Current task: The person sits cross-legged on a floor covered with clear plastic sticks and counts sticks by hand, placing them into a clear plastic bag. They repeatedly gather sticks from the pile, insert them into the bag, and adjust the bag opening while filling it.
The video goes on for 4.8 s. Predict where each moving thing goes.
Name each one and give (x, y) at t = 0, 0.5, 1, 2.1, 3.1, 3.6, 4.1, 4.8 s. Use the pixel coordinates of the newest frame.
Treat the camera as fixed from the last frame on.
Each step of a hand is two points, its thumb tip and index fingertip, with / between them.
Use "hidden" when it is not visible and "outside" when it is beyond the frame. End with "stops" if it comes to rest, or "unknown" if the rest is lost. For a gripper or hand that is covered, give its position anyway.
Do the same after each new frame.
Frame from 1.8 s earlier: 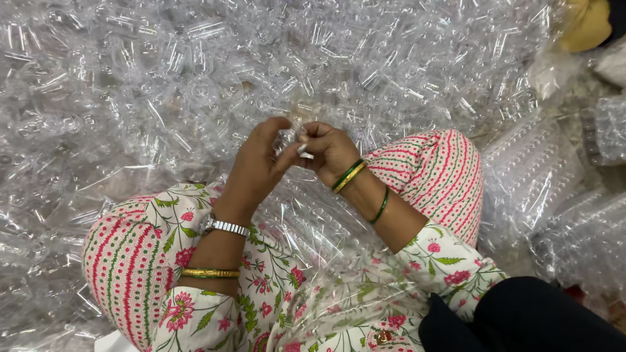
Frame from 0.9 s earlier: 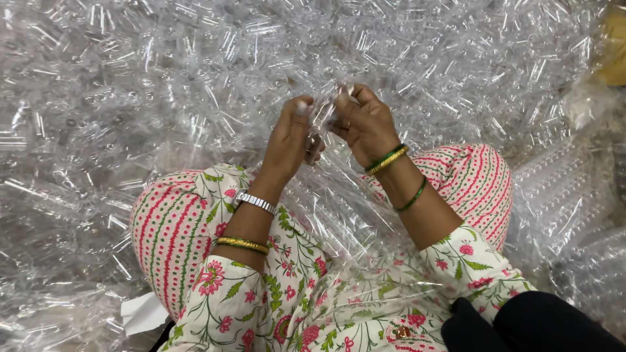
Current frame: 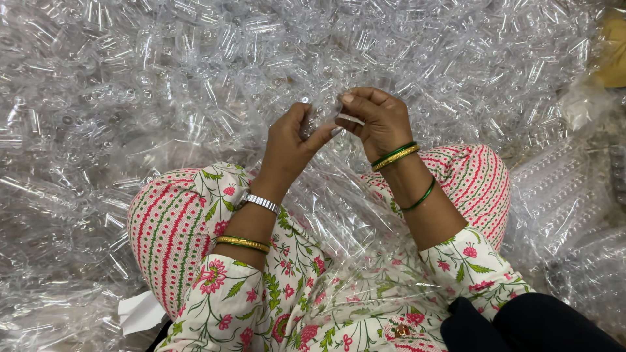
stack of clear plastic cups: (311, 124) (315, 128) (313, 131) (317, 129) (312, 135) (312, 138) (319, 127) (324, 147)
left hand: (335, 127)/(315, 121) (325, 126)/(319, 130) (322, 125)/(318, 133) (323, 130)/(319, 114) (313, 118)/(321, 120) (305, 121)/(315, 112) (314, 125)/(316, 106) (311, 128)/(324, 148)
right hand: (350, 97)/(349, 96) (352, 109)/(347, 110) (368, 90)/(371, 69) (362, 72)/(357, 74) (349, 83)/(343, 82) (313, 145)/(322, 134) (365, 95)/(360, 66) (359, 115)/(347, 102)

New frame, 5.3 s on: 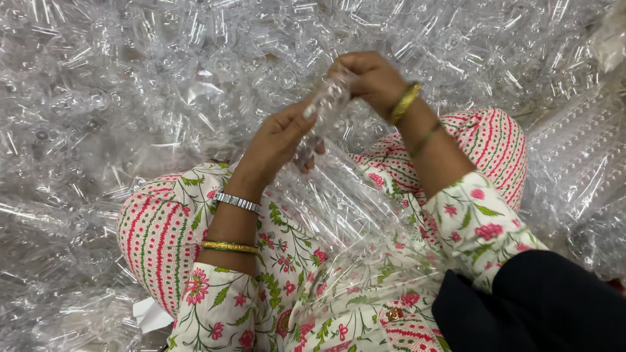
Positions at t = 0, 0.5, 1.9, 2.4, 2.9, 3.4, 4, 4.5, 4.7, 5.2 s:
stack of clear plastic cups: (322, 117) (311, 106) (328, 102) (326, 100) (333, 96) (336, 97) (354, 118) (326, 102) (329, 100) (340, 91)
left hand: (310, 112)/(323, 97) (304, 102)/(309, 86) (311, 114)/(317, 85) (309, 115)/(313, 83) (312, 120)/(317, 89) (309, 121)/(317, 96) (318, 134)/(334, 110) (299, 125)/(308, 98) (301, 122)/(309, 96) (308, 119)/(316, 92)
right hand: (326, 83)/(326, 87) (330, 64)/(326, 53) (389, 48)/(401, 6) (331, 102)/(338, 93) (364, 76)/(361, 56) (376, 50)/(361, 21) (409, 78)/(408, 74) (349, 96)/(363, 78) (351, 91)/(359, 79) (417, 29)/outside

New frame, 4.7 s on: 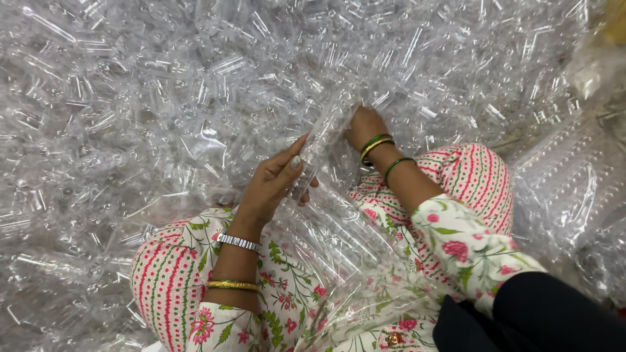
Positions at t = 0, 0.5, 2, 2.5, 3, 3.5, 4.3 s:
stack of clear plastic cups: (325, 140) (334, 132) (428, 244) (339, 264) (439, 186) (438, 236) (424, 232)
clear plastic bag of stacked cups: (344, 249) (344, 249) (344, 249) (344, 249) (344, 249) (335, 265) (328, 253)
left hand: (299, 162)/(307, 137) (306, 159)/(313, 133) (385, 247)/(386, 225) (280, 295)/(230, 265) (351, 274)/(285, 235) (352, 261)/(308, 240) (321, 262)/(322, 230)
right hand: (347, 128)/(354, 117) (396, 77)/(399, 36) (462, 256)/(450, 221) (405, 257)/(383, 224) (478, 223)/(465, 190) (491, 237)/(474, 205) (487, 239)/(473, 205)

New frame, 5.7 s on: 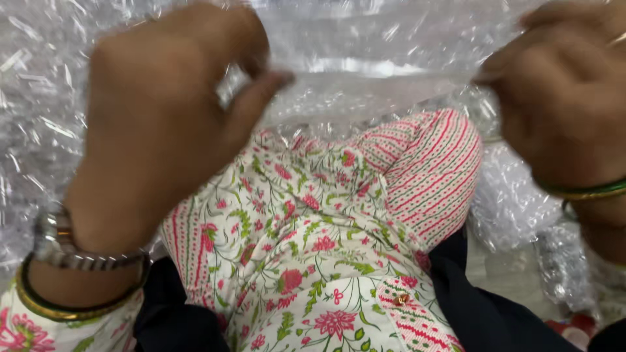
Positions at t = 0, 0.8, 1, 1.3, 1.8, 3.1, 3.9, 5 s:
clear plastic bag of stacked cups: (372, 64) (342, 58) (330, 42) (366, 114) (357, 233) (340, 96) (573, 177) hidden
left hand: (271, 92)/(246, 76) outside outside/(118, 15) (283, 106)/(292, 95) (275, 240)/(278, 273) (317, 36)/(318, 24) (533, 143)/(522, 127) (227, 78)/(200, 63)
right hand: (489, 84)/(495, 77) (498, 39)/(470, 49) (501, 20)/(469, 42) (510, 32)/(482, 56) (460, 207)/(447, 207) (386, 203)/(373, 207) (566, 207)/(587, 214) outside

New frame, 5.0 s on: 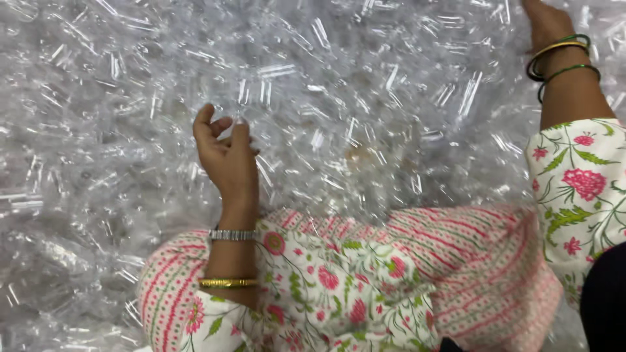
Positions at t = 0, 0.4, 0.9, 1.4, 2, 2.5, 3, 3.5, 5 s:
short stack of clear plastic cups: hidden hidden hidden hidden hidden hidden (261, 205) (270, 208) (315, 210)
left hand: (242, 129)/(209, 109) (247, 129)/(209, 105) (251, 135)/(228, 113) (229, 123)/(201, 102) (250, 98)/(236, 81) (193, 124)/(177, 103) (263, 202)/(259, 182) (260, 194)/(278, 183) (309, 201)/(312, 198)
right hand: (501, 13)/outside (375, 91)/(377, 45) unknown

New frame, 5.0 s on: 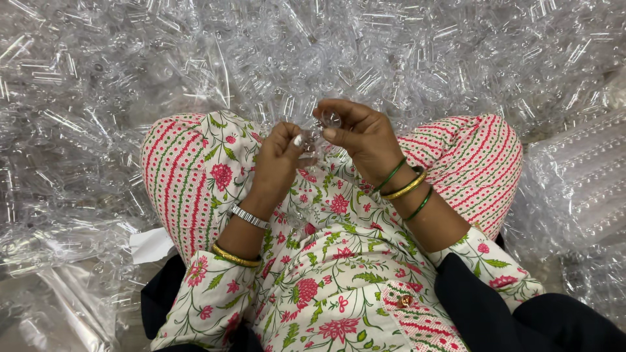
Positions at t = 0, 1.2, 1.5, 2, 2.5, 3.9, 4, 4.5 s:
small clear plastic cup: hidden hidden hidden hidden hidden (362, 106) (340, 141) (324, 129)
left hand: (301, 135)/(304, 134) (283, 128)/(303, 125) (282, 132)/(297, 116) (279, 132)/(290, 119) (284, 126)/(313, 127) (293, 128)/(320, 139) (293, 128)/(316, 139) (301, 138)/(314, 135)
right hand: (328, 131)/(324, 102) (370, 98)/(352, 73) (325, 121)/(293, 100) (312, 97)/(315, 73) (370, 72)/(370, 58) (369, 95)/(351, 83) (351, 111)/(332, 104) (333, 124)/(327, 122)

